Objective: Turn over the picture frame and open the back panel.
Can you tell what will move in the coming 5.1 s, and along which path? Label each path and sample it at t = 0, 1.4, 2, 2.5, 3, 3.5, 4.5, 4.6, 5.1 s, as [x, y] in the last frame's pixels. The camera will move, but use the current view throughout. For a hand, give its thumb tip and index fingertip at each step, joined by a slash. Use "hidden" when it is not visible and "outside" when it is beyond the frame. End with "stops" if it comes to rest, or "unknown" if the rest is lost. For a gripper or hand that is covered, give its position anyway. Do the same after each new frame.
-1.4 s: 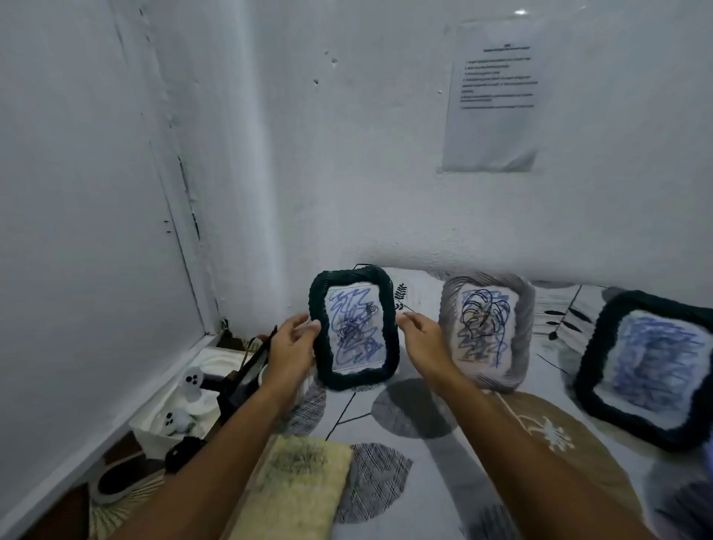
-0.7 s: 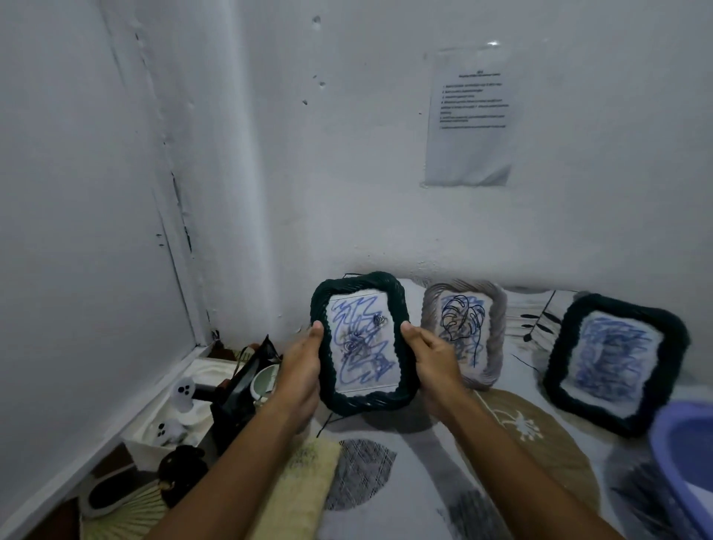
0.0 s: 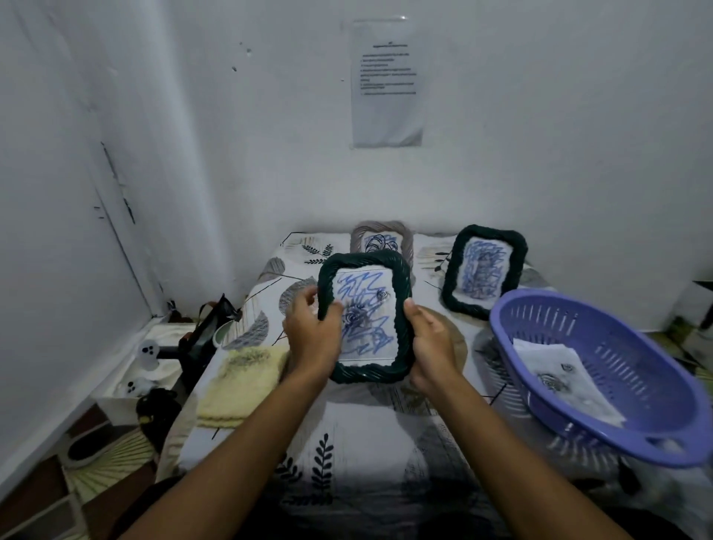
dark green picture frame: [365, 317] [377, 333] [377, 358] [376, 372] [375, 377] stops
brown cardboard back panel with stand: hidden [377, 332] [377, 356] [376, 369] [376, 374] stops
left hand: [337, 298]/[326, 293] [334, 296]/[341, 304] [343, 335]/[343, 337] [334, 358]/[339, 352] [341, 361]/[334, 360] [354, 333]/[342, 337] stops
right hand: [402, 304]/[390, 308] [432, 274]/[415, 291] [413, 338]/[406, 339] [408, 349]/[408, 350] [408, 356]/[413, 360] [393, 331]/[399, 334] [388, 322]/[408, 319] [392, 320]/[406, 334] [391, 335]/[404, 339]

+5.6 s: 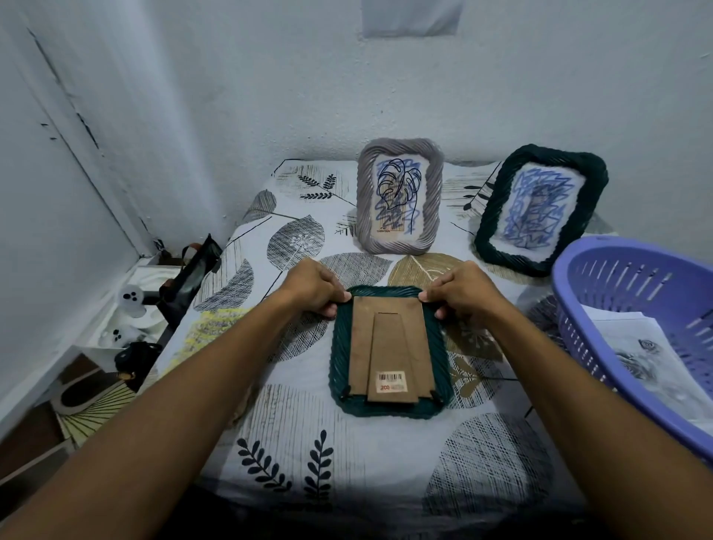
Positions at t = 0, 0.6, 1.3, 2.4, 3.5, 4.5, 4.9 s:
dark green picture frame: [390, 351] [391, 351] [391, 363] [391, 362] [389, 352] [368, 369] [368, 369]
brown cardboard back panel with stand: [390, 347] [391, 351] [391, 365] [391, 364] [389, 352] [362, 371] [362, 371]
folded yellow cloth: [205, 340] [205, 340] [205, 340] [205, 340] [205, 340] [205, 340] [218, 362]
left hand: [347, 298]/[343, 299] [354, 339]/[329, 342] [355, 387]/[331, 386] [343, 386]/[329, 383] [338, 338]/[333, 339] [292, 326]/[283, 322] [191, 340]/[179, 335]
right hand: [420, 298]/[426, 301] [421, 339]/[440, 343] [424, 390]/[449, 397] [439, 386]/[449, 381] [438, 332]/[440, 334] [402, 318]/[405, 329] [266, 343]/[269, 347]

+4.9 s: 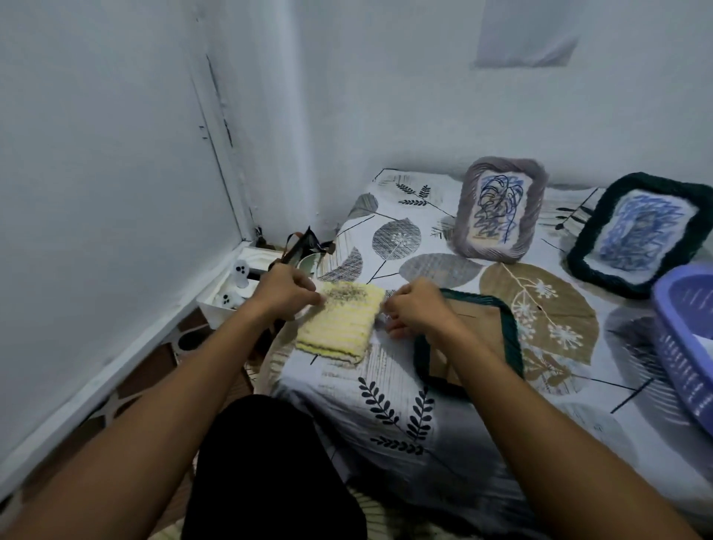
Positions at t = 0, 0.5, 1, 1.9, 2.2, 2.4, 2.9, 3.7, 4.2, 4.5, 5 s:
dark green picture frame: [470, 343] [470, 343] [470, 343] [470, 343] [470, 343] [470, 343] [470, 343] [446, 347] [429, 345] stops
brown cardboard back panel with stand: [475, 336] [475, 336] [475, 336] [475, 336] [475, 336] [475, 336] [475, 336] [449, 345] [431, 345] stops
folded yellow cloth: [341, 320] [337, 321] [338, 310] [357, 262] stops
left hand: [325, 299]/[315, 294] [322, 308]/[314, 312] [325, 303]/[317, 306] [350, 259]/[340, 258] [354, 261]/[336, 261] [353, 254]/[335, 252] [427, 298]/[411, 297] [397, 337]/[397, 330] [382, 338]/[380, 327] stops
right hand: [382, 311]/[384, 314] [356, 316]/[367, 316] [359, 310]/[366, 292] [372, 263]/[383, 257] [375, 266]/[388, 265] [381, 262]/[394, 264] [486, 285]/[498, 296] [504, 355]/[499, 347] [486, 351]/[481, 345] [480, 345]/[479, 341] [444, 328]/[446, 331]

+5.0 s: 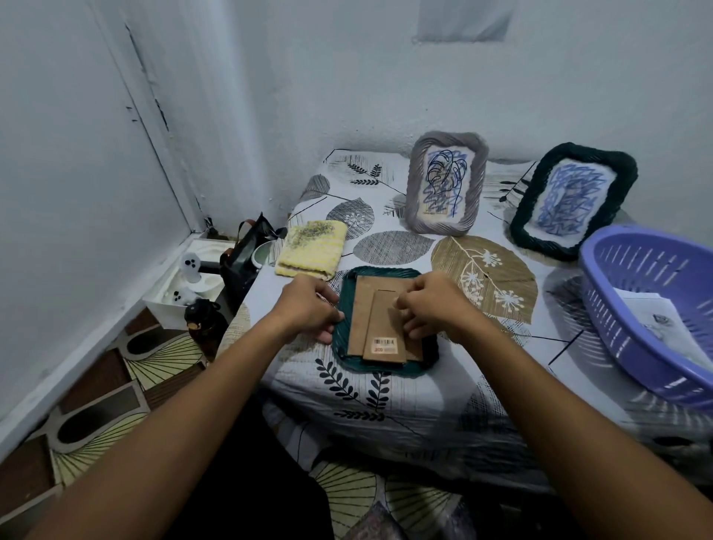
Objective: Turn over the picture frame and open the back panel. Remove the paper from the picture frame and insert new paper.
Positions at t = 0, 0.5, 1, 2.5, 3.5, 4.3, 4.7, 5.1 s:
brown cardboard back panel with stand: [384, 318] [385, 317] [385, 317] [404, 269] [489, 315] [486, 328] [482, 324] [478, 328]
left hand: [338, 316]/[335, 304] [337, 318]/[334, 306] [337, 318]/[334, 306] [375, 247]/[370, 246] [476, 315]/[453, 288] [480, 367]/[481, 300] [424, 380]/[438, 298] [404, 387]/[419, 308]
right hand: [398, 302]/[400, 305] [403, 304]/[399, 307] [387, 311]/[389, 317] [418, 255]/[439, 274] [494, 314]/[506, 300] [480, 327]/[502, 319] [476, 376]/[468, 305] [463, 366]/[462, 306]

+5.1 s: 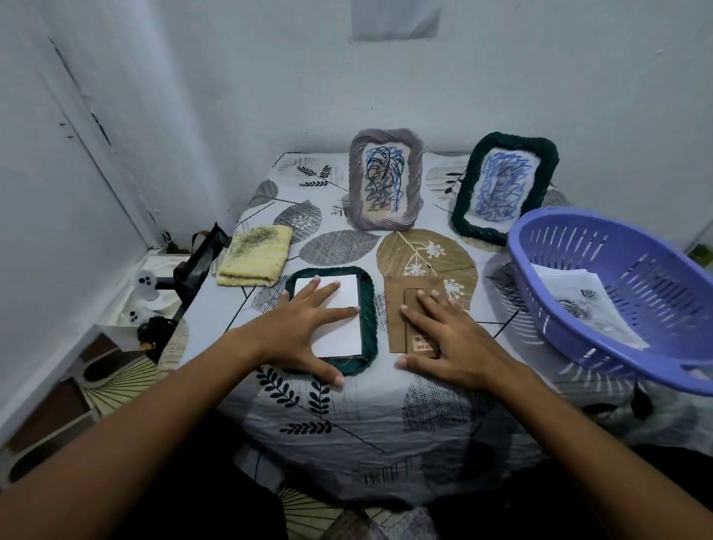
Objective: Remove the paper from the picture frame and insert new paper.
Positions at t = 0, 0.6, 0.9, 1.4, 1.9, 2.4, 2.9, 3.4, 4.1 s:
white paper sheet: [329, 316] [329, 316] [329, 316] [323, 315] [323, 317] [323, 314] [326, 313] [337, 281] [464, 282]
white paper with dark leaf print: [585, 307] [585, 307] [585, 307] [585, 307] [585, 307] [585, 307] [585, 307] [585, 307] [597, 327]
left hand: [343, 385]/[359, 305] [336, 384]/[358, 309] [337, 362]/[345, 284] [308, 318]/[296, 297] [312, 325]/[299, 314] [312, 321]/[290, 318] [313, 321]/[301, 314] [310, 272]/[308, 271] [441, 278]/[437, 277]
right hand: [398, 358]/[401, 299] [399, 361]/[400, 302] [387, 339]/[392, 294] [369, 304]/[365, 308] [350, 306]/[363, 303] [346, 307]/[357, 302] [350, 304]/[361, 301] [366, 277]/[377, 270] [507, 271]/[523, 282]

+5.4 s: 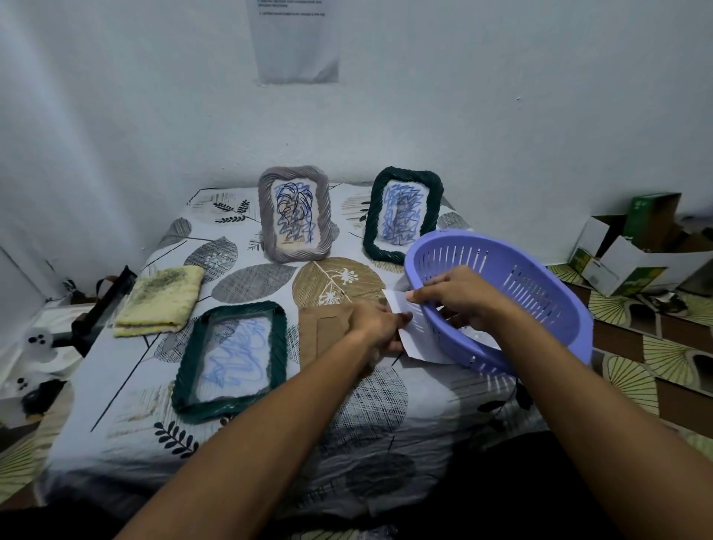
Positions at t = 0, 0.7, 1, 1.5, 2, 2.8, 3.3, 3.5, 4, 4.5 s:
white paper with dark leaf print: [482, 337] [482, 337] [467, 327] [473, 319] [471, 318] [481, 278] [405, 216] [361, 215] [259, 267] [244, 330]
left hand: [414, 318]/[405, 318] [394, 311]/[384, 319] [339, 298]/[332, 304] [377, 264]/[371, 273] [431, 262]/[409, 260] [429, 255]/[404, 245] [392, 165]/[406, 183] [345, 198]/[352, 195] [222, 254]/[230, 244] [212, 336]/[207, 321]
right hand: [406, 298]/[419, 306] [407, 296]/[422, 305] [399, 287]/[416, 299] [468, 283]/[478, 290] [476, 323]/[501, 308] [490, 268]/[497, 269] [416, 174]/[403, 192] [399, 159]/[363, 200] [286, 256]/[292, 255] [267, 320]/[273, 320]

